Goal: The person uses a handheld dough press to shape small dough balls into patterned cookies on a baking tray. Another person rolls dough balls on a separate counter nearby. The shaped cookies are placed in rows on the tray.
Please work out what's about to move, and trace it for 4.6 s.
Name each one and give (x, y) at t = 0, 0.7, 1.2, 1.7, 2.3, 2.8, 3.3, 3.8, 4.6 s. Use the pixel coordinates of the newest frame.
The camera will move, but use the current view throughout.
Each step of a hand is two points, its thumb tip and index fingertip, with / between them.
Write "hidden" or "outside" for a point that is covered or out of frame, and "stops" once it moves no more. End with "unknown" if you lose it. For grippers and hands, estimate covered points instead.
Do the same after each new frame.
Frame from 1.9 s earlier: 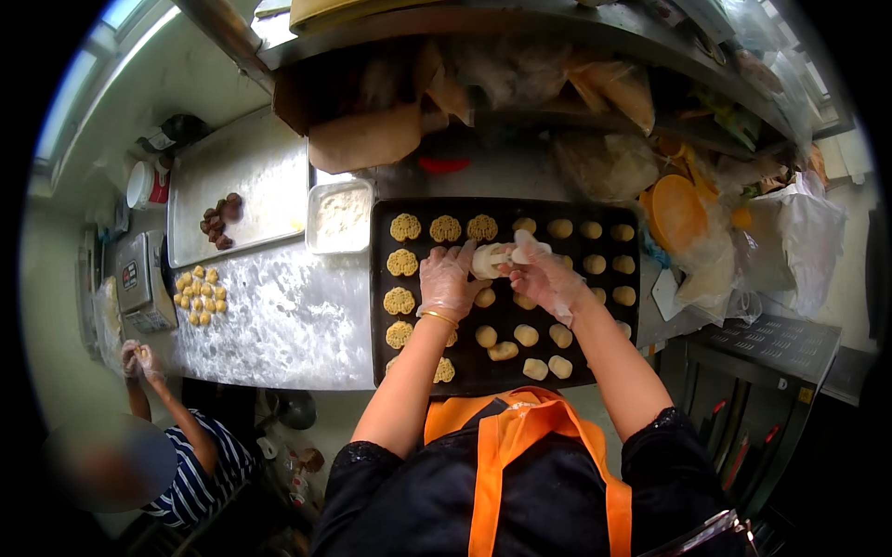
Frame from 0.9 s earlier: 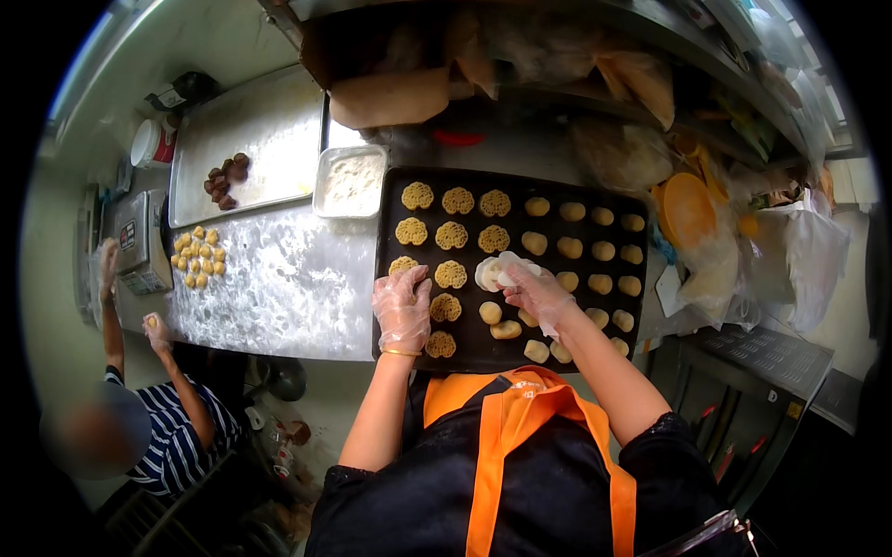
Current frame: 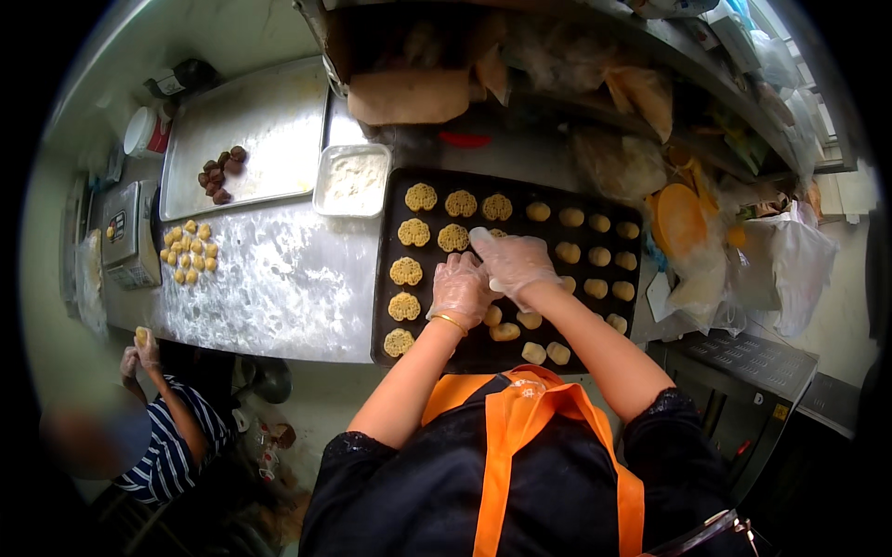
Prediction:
white plunger dough press: (489, 265) hidden hidden (502, 276) (495, 279) (577, 294) (589, 321) (594, 305) (598, 296)
patterned cookie: (498, 207) (498, 207) (498, 207) (498, 207) (498, 207) (498, 207) (495, 200) (544, 230) (558, 255)
left hand: (495, 289)/(485, 264) (496, 287)/(492, 264) (494, 298)/(492, 272) (506, 290)/(501, 266) (483, 295)/(482, 257) (474, 244)/(479, 210) (493, 208)/(493, 186) (518, 180)/(552, 200) (576, 275)/(565, 244)
right hand: (478, 258)/(487, 249) (497, 265)/(489, 245) (496, 269)/(493, 250) (499, 232)/(511, 247) (496, 273)/(490, 277) (623, 303)/(593, 297) (628, 340)/(596, 327) (640, 326)/(605, 310) (659, 314)/(617, 298)

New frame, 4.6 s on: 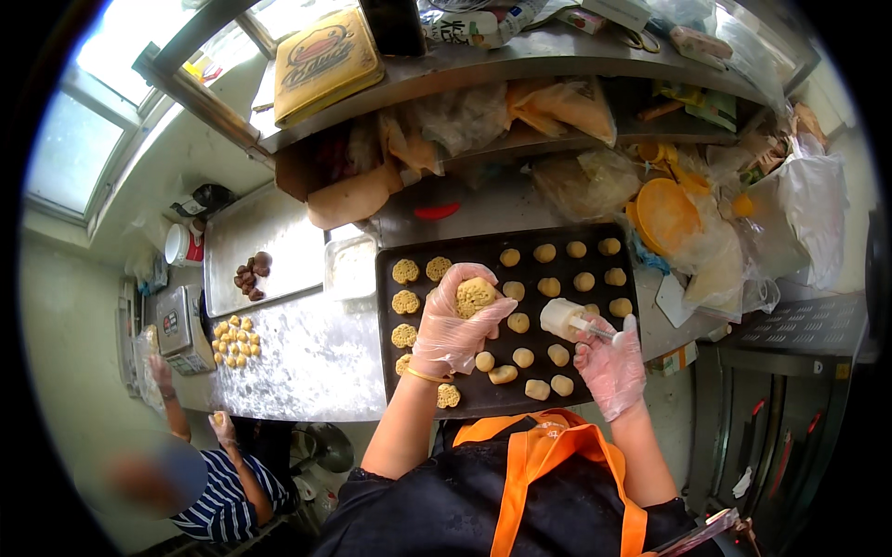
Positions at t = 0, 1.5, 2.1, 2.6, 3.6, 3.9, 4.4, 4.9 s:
white plunger dough press: (567, 320) (479, 260) (475, 265) (478, 260) hidden hidden hidden (478, 257)
left hand: (510, 309)/(492, 284) (457, 272)/(459, 235) (442, 275)/(449, 247) (486, 271)/(472, 250) (484, 273)/(473, 248) (485, 280)/(467, 243) (483, 267)/(470, 242) (474, 280)/(465, 250)
right hand: (636, 320)/(592, 316) (492, 233)/(485, 252) (470, 244)/(477, 264) (446, 235)/(472, 246) (479, 253)/(458, 226) (474, 258)/(457, 231) (459, 241)/(456, 210) (467, 248)/(471, 249)

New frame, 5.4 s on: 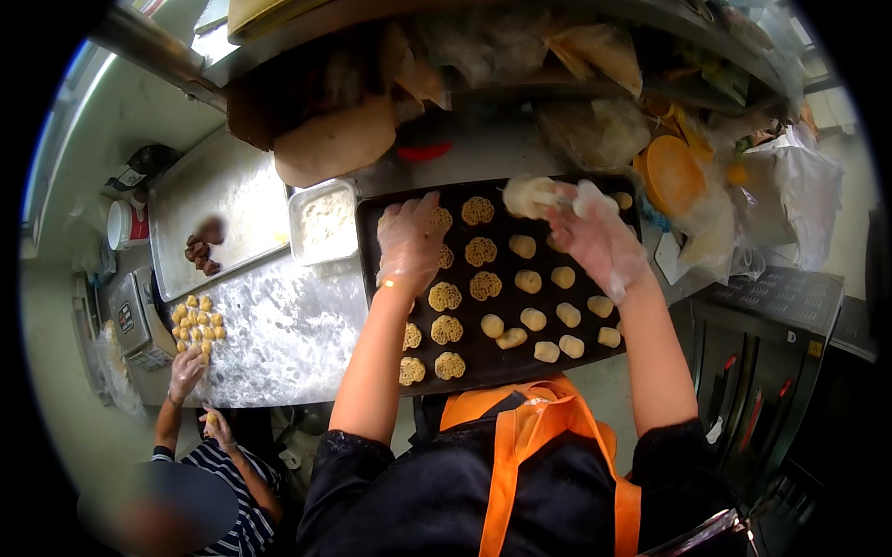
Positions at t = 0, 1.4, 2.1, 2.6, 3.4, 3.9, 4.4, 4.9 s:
white plunger dough press: (534, 198) (513, 329) (502, 324) (496, 317) hidden hidden hidden hidden
oblong piece of dough: (511, 338) (493, 357) (499, 358) (504, 358) (495, 368) stops
left hand: (444, 228)/(434, 195) (502, 362)/(490, 354) (507, 360)/(496, 353) (508, 359)/(499, 349) (504, 320)/(493, 300) (496, 329)/(494, 313) (494, 325)/(489, 302) (499, 322)/(489, 303)
right hand: (585, 201)/(558, 187) (544, 316)/(524, 310) (513, 312)/(504, 308) (498, 314)/(494, 306) (459, 305)/(498, 306) (471, 306)/(498, 318) (468, 294)/(496, 306) (480, 306)/(492, 301)

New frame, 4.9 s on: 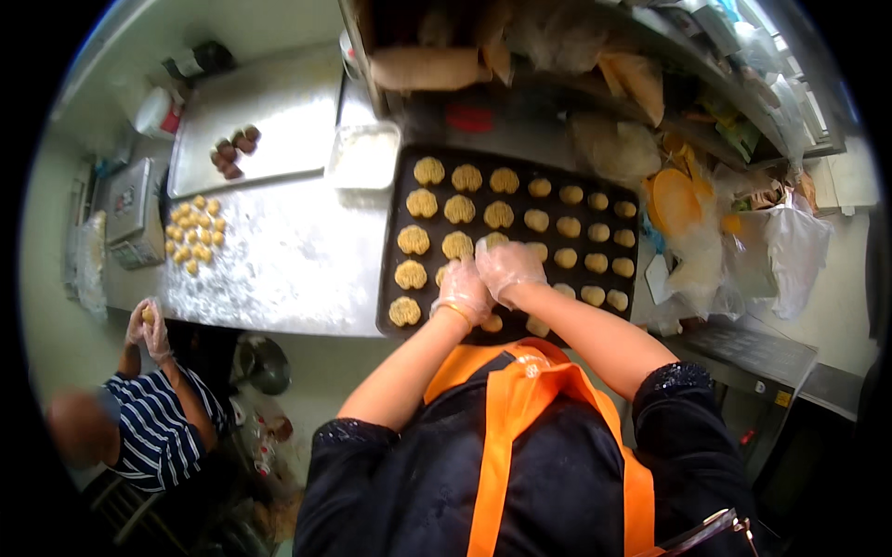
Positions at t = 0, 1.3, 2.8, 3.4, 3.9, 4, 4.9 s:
white plunger dough press: hidden (516, 323) (503, 312) (528, 317) (535, 316) (537, 316) (506, 310)
oblong piece of dough: (492, 323) (492, 323) (485, 321) (493, 320) (510, 319) (514, 319) hidden
left hand: (496, 289)/(491, 270) (443, 299)/(438, 281) (477, 331)/(482, 292) (499, 336)/(502, 294) (506, 329)/(506, 303) (508, 328)/(507, 306) (491, 331)/(502, 314)
right hand: (487, 264)/(496, 264) (546, 329)/(529, 318) (532, 292)/(514, 296) (597, 294)/(548, 308) (605, 292)/(555, 301) (606, 292)/(556, 300) (570, 289)/(525, 303)

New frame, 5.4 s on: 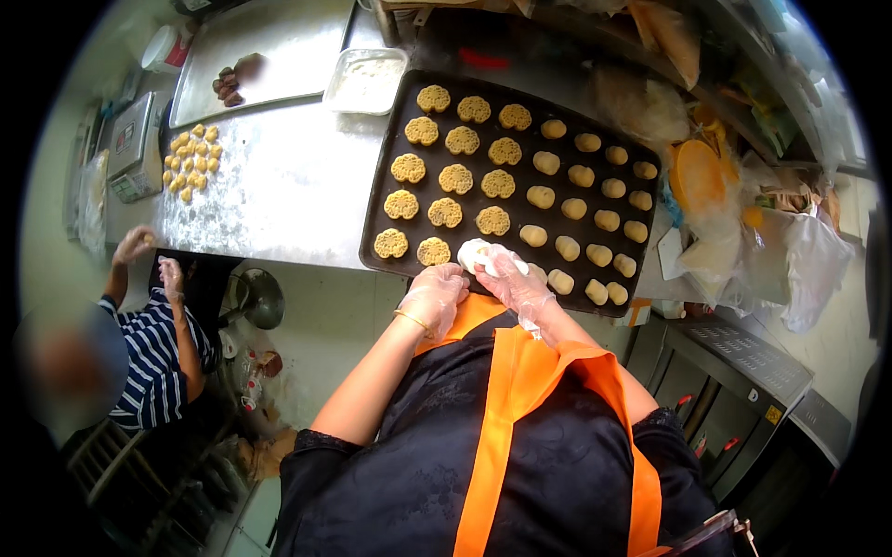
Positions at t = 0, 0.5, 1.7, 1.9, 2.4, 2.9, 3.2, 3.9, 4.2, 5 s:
white plunger dough press: (481, 258) (487, 263) hidden hidden hidden (499, 260) (490, 264) (614, 156) (580, 133) (552, 131)
left hand: (463, 279)/(463, 268) (489, 277)/(497, 248) (494, 259)/(491, 252) (496, 257)/(494, 246) (493, 265)/(493, 251) (495, 272)/(494, 247) (487, 275)/(486, 238) (460, 275)/(454, 244) (452, 268)/(451, 246) (517, 171)/(519, 152)
right hand: (495, 251)/(487, 249) (491, 248)/(498, 251) (473, 235)/(490, 246) (477, 227)/(493, 234) (472, 235)/(486, 234) (486, 241)/(501, 248) (484, 261)/(483, 256) (688, 161)/(639, 156) (630, 111)/(602, 121) (562, 110)/(553, 132)

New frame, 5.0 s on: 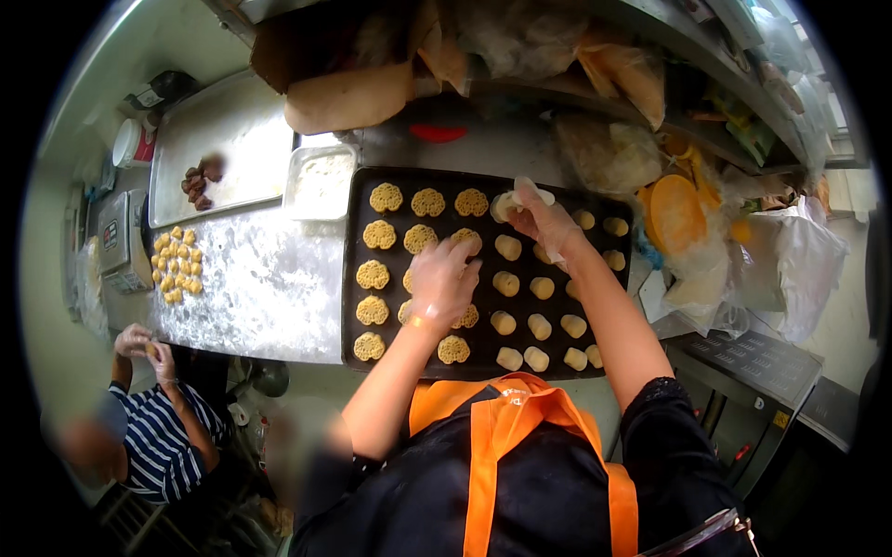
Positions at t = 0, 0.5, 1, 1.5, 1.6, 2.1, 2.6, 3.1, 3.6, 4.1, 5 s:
white plunger dough press: (510, 206) (520, 205) hidden hidden hidden hidden (517, 199) (524, 205) (542, 207) (554, 217) (572, 232)
small dough ball: hidden hidden hidden hidden hidden hidden hidden hidden (511, 201) (526, 208) (547, 218)
left hand: (476, 264)/(476, 244) (524, 218)/(506, 192) (518, 218)/(505, 192) (522, 215)/(509, 191) (524, 215)/(511, 190) (523, 219)/(508, 193) (519, 219)/(508, 196) (509, 235)/(503, 183) (528, 230)/(520, 183) (537, 223)/(535, 193) (554, 228)/(555, 202)
right hand: (517, 184)/(513, 204) (503, 186)/(513, 184) (508, 196)/(501, 170) (514, 182)/(507, 149) (518, 189)/(504, 149) (510, 192)/(505, 163) (512, 186)/(505, 200) (544, 184)/(535, 197) (602, 190)/(574, 195) (622, 209)/(594, 212) (644, 239)/(608, 235)

